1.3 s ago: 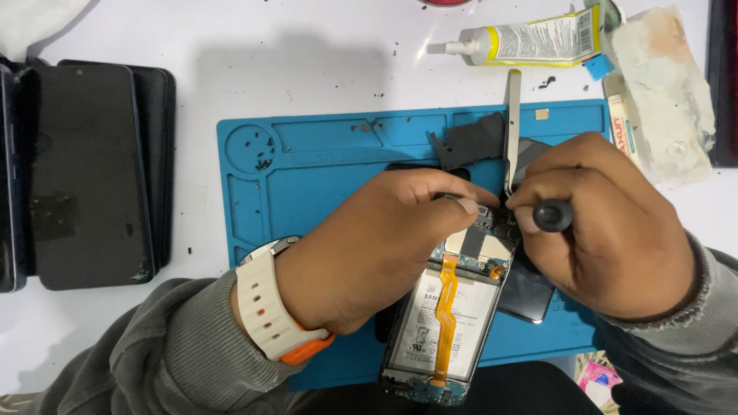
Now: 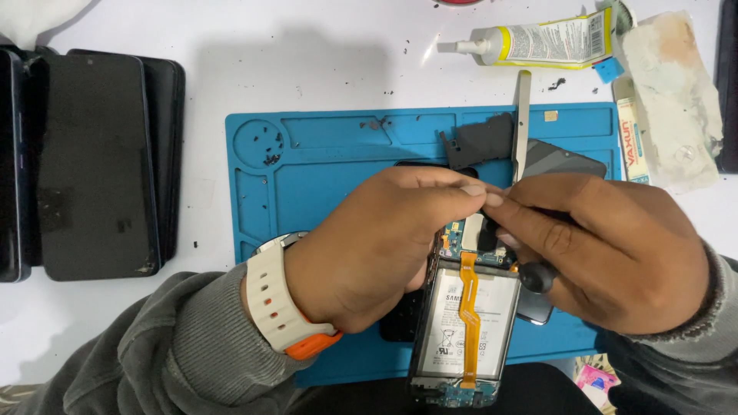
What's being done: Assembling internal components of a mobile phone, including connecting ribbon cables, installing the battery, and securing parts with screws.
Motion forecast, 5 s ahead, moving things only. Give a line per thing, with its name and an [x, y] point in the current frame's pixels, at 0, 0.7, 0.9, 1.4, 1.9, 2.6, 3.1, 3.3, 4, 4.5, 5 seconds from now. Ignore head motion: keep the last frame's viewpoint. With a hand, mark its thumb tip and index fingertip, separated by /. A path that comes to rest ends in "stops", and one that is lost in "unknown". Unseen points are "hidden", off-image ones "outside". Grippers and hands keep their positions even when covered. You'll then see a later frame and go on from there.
opened phone chassis with battery and orange ribbon cable: [467, 302] [472, 304] [470, 303] [465, 302] [458, 297] [457, 298] [458, 295] [458, 295] [462, 290] [458, 258] [468, 192]
black and yellow screwdriver: [530, 272] [677, 223] [670, 211] [629, 236] [621, 244] [624, 238] [626, 240] [637, 235] [651, 240] [712, 185] [587, 211]
left hand: [483, 188]/[514, 209] [478, 189]/[515, 212] [475, 195]/[512, 215] [480, 194]/[511, 218] [470, 197]/[499, 210] [470, 192]/[501, 212] [475, 191]/[499, 216] [479, 190]/[509, 214] [472, 183]/[503, 202] [450, 150]/[480, 154] [405, 89]/[434, 78]
right hand: [554, 233]/[498, 202] [646, 201]/[633, 153] [656, 228]/[644, 169] [621, 250]/[589, 203] [604, 277]/[571, 195] [603, 258]/[559, 174] [566, 269]/[694, 223] [589, 239]/[527, 190] [586, 234]/[536, 191] [737, 145]/[666, 162] [508, 231]/[496, 199]

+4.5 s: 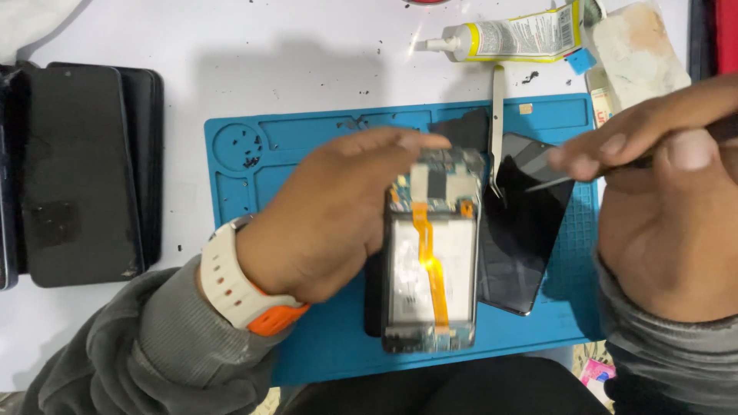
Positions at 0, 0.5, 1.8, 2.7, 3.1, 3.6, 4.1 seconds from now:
opened phone chassis with battery and orange ribbon cable: [432, 250] [437, 184] [431, 164] [476, 267] [471, 251] [484, 264] [489, 275]
black and yellow screwdriver: [634, 161] [535, 195] [578, 135] [587, 116] stops
curved metal tweezers: [497, 129] [497, 129] hidden [690, 117] [622, 238] [623, 206] [635, 188]
left hand: [417, 143]/[451, 148] [363, 85]/[398, 74] [394, 87]/[507, 91] [495, 233]/[518, 163] [482, 207]/[540, 117] [505, 212]/[533, 135] [511, 235]/[533, 158]
right hand: [681, 125]/[623, 146] [479, 221]/[468, 190] [541, 113]/[570, 76] [718, 115]/[702, 84] [606, 240]/[666, 244] [562, 186]/[613, 192] [562, 192]/[603, 177]

